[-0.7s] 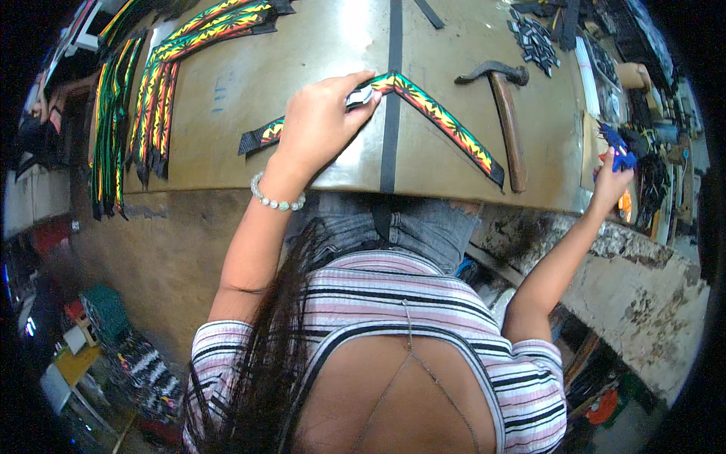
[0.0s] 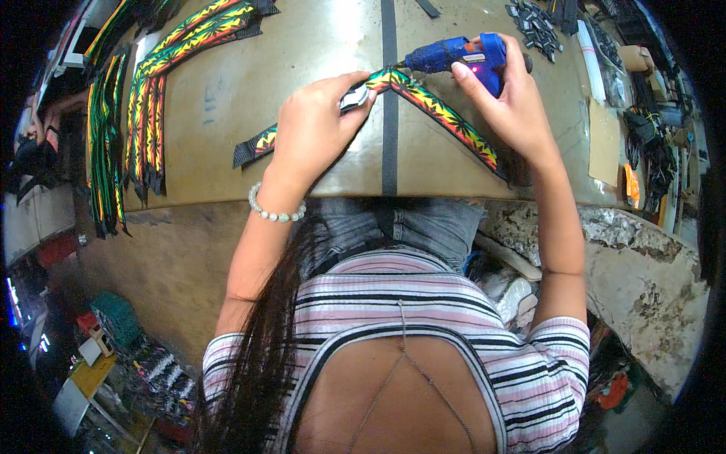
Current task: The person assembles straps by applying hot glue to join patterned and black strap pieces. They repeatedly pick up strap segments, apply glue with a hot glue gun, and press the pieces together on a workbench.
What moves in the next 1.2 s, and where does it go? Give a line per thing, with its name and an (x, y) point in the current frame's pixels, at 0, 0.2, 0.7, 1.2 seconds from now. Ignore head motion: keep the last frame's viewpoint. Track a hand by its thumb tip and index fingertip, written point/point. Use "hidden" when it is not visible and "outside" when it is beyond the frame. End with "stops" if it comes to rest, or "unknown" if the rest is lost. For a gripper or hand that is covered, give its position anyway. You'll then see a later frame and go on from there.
blue hot glue gun: (467, 57) (468, 60) (499, 91) (611, 158)
small black and white tags: (354, 99) (352, 98) (349, 94) (350, 197)
left hand: (372, 97)/(365, 78) (371, 97)/(363, 78) (371, 98)/(361, 78) (415, 180)/(426, 136)
right hand: (456, 70)/(474, 44) (454, 75)/(476, 46) (508, 115)/(523, 84) (617, 148)/(613, 162)

